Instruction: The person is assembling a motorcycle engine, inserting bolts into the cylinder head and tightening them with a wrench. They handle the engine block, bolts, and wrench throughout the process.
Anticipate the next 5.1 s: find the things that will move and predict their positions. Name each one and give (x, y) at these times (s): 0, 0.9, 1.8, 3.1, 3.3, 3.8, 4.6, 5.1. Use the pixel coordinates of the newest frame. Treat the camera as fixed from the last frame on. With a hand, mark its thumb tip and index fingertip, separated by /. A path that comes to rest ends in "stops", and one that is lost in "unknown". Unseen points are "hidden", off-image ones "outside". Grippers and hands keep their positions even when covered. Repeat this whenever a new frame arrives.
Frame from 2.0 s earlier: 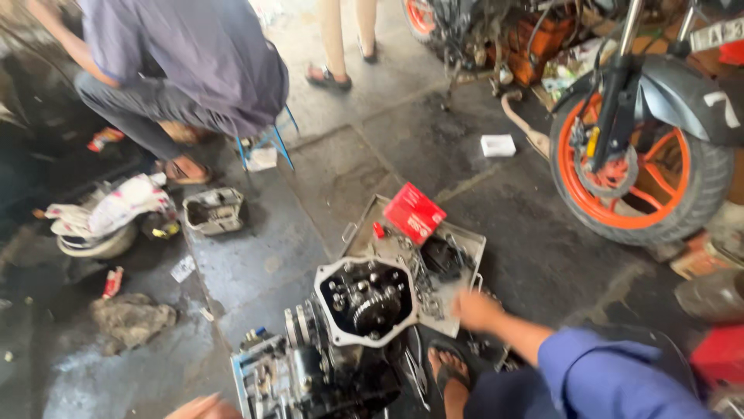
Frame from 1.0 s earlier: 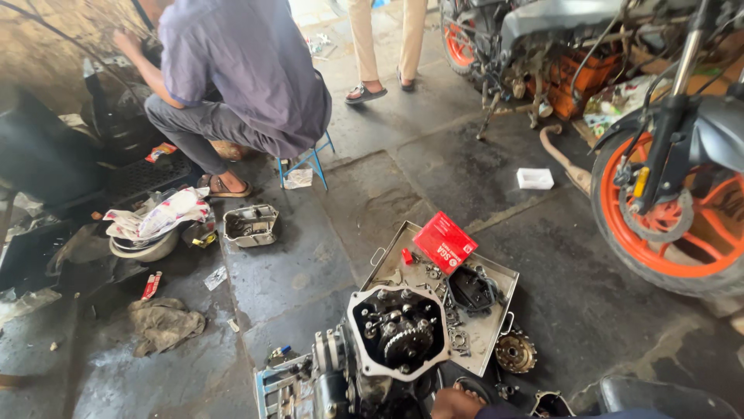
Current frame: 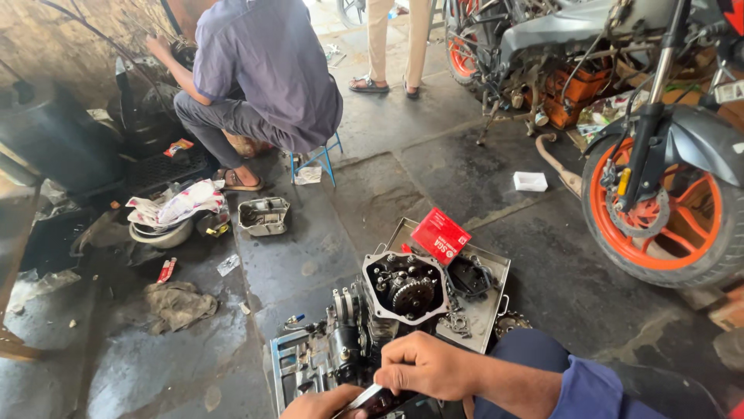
silver ring wrench: (365, 397) (345, 311) (433, 350) (399, 324) (390, 325) (390, 324) (371, 320) (371, 311)
left hand: (368, 409)/(367, 385) (331, 354)/(344, 341) (377, 338)/(379, 320) (384, 292)/(382, 278) (384, 292)/(381, 279) (400, 321)/(367, 246) (398, 333)/(374, 255) (388, 296)/(389, 271)
right hand: (384, 380)/(402, 390) (433, 329)/(423, 338) (432, 378)/(419, 362) (392, 367)/(386, 338) (375, 363)/(375, 338) (373, 387)/(374, 340) (342, 360)/(361, 351) (358, 348)/(354, 336)

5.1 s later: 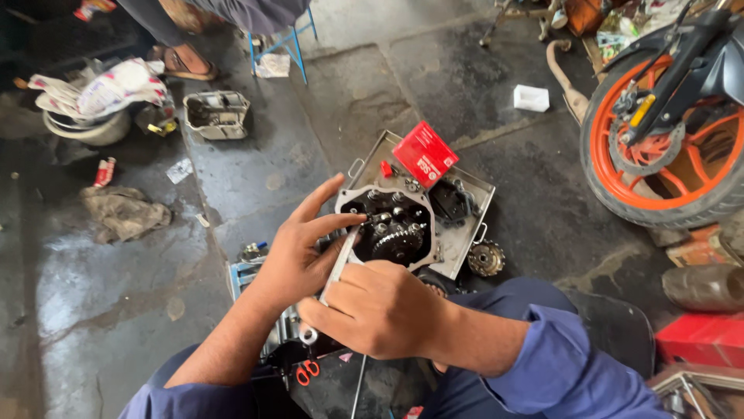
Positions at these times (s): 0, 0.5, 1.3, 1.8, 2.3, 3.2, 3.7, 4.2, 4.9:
silver ring wrench: (334, 275) (329, 277) (407, 190) (411, 191) (422, 230) (405, 248) (513, 195) (459, 217) (410, 254)
left hand: (356, 244)/(360, 214) (335, 217)/(342, 200) (361, 209)/(364, 197) (351, 207)/(363, 202) (350, 205)/(362, 197) (355, 202)/(349, 198) (359, 241)/(357, 232) stops
right hand: (314, 320)/(310, 306) (316, 325)/(324, 317) (441, 161)/(428, 162) (450, 168)/(439, 168) (466, 254)/(471, 264) (436, 292)/(438, 324) (545, 248)/(537, 282) (495, 296)/(503, 317) (440, 331)/(464, 348)

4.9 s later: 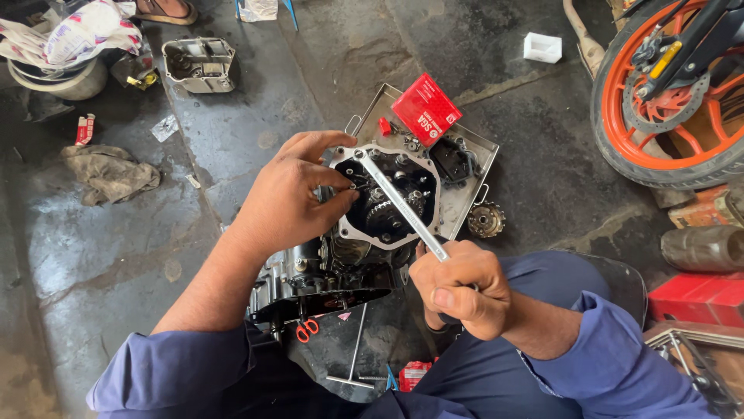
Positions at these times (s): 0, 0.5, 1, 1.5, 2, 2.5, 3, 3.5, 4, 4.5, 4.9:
silver ring wrench: (408, 213) (375, 231) (277, 234) (297, 188) (277, 203) (282, 208) (279, 200) (295, 190) (297, 192) (307, 193) (315, 208)
left hand: (349, 200)/(349, 191) (338, 180)/(331, 166) (287, 174)/(305, 171) (307, 186)/(318, 159) (327, 190)/(333, 161) (327, 201)/(344, 163) (316, 204)/(340, 160) (289, 217)/(314, 166) (288, 218)/(316, 173) (289, 223)/(315, 177) (308, 233)/(321, 175)
right hand: (440, 294)/(464, 310) (381, 312)/(406, 314) (301, 365)/(279, 328) (361, 377)/(355, 371) (368, 387)/(364, 382) (369, 392)/(368, 386) (364, 377)/(365, 368) (383, 253)/(403, 220) (367, 242)/(381, 239) (366, 242)/(386, 245) (363, 236)/(386, 244)

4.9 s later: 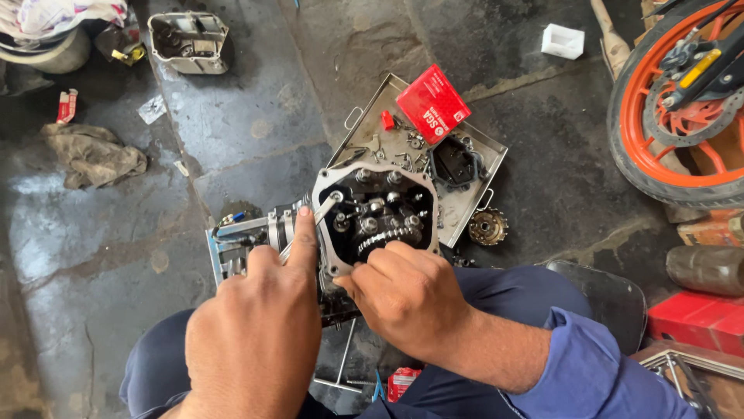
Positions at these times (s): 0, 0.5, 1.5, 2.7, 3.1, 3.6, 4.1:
silver ring wrench: (293, 246) (299, 245) (298, 222) (305, 225) (308, 225) (313, 224) (317, 225)
left hand: (283, 275)/(301, 207) (292, 290)/(308, 213) (274, 263)/(297, 204) (287, 259)/(301, 209) (286, 267)/(305, 207) (300, 272)/(303, 213) (306, 279)/(304, 216)
right hand: (344, 280)/(370, 291) (423, 190)/(399, 182) (338, 191)/(320, 179) (338, 180)/(320, 180) stops

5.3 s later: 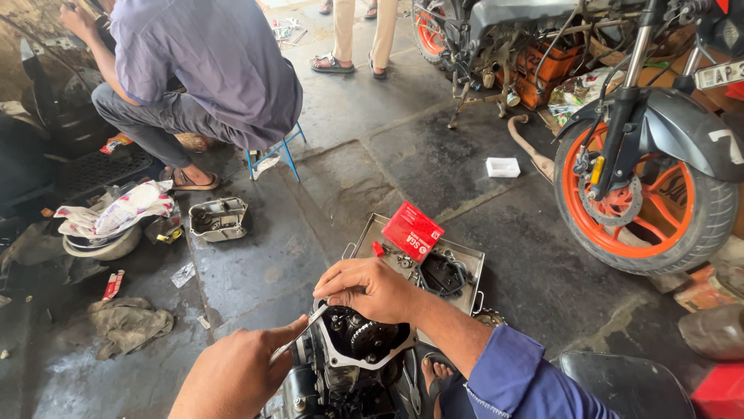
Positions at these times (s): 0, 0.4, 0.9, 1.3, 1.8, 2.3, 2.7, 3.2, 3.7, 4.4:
silver ring wrench: (291, 339) (290, 343) (290, 344) (292, 343) (299, 338) (296, 328) (286, 328) (312, 364) (318, 365) (318, 358)
small metal adjusting key: hidden hidden hidden hidden (340, 281) (352, 285) (353, 291) (353, 291) (352, 290) (348, 277)
left hand: (287, 363)/(308, 317) (288, 361)/(308, 318) (293, 359)/(311, 317) (293, 357)/(313, 314) (282, 361)/(309, 320) (278, 364)/(308, 317) (271, 356)/(301, 317) (283, 405)/(310, 347) (297, 410)/(317, 347) (313, 389)/(318, 338)
right hand: (328, 302)/(317, 296) (329, 307)/(320, 296) (329, 310)/(323, 299) (326, 299)/(323, 293) (329, 256)/(321, 259) (330, 261)/(325, 266) (325, 266)/(320, 270) (332, 268)/(326, 270) (337, 270)/(332, 272) (343, 265)/(338, 268)

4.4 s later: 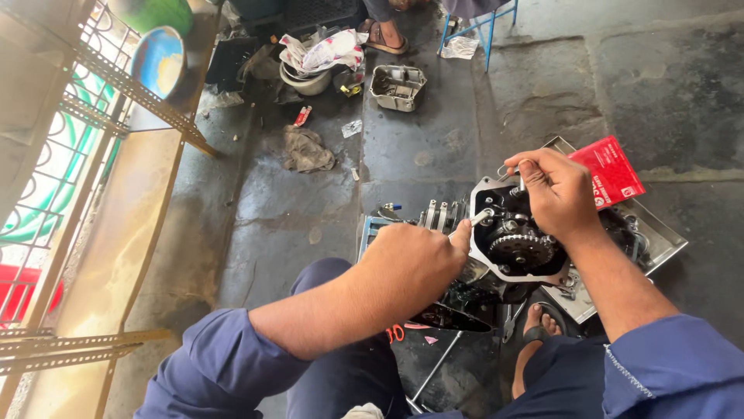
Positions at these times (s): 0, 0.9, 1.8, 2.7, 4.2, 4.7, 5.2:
silver ring wrench: (457, 234) (447, 234) (480, 223) (436, 214) (451, 200) (483, 204) (487, 212)
left hand: (440, 257)/(464, 217) (427, 250)/(459, 219) (471, 241)/(475, 220) (478, 215)/(482, 212) (466, 206)/(491, 176) (498, 230)/(483, 215) (496, 228)/(475, 222)
right hand: (520, 160)/(512, 162) (513, 165)/(506, 167) (519, 157)/(510, 157) (531, 155)/(520, 154) (523, 144)/(511, 149) (538, 130)/(519, 137) (524, 130)/(505, 138)

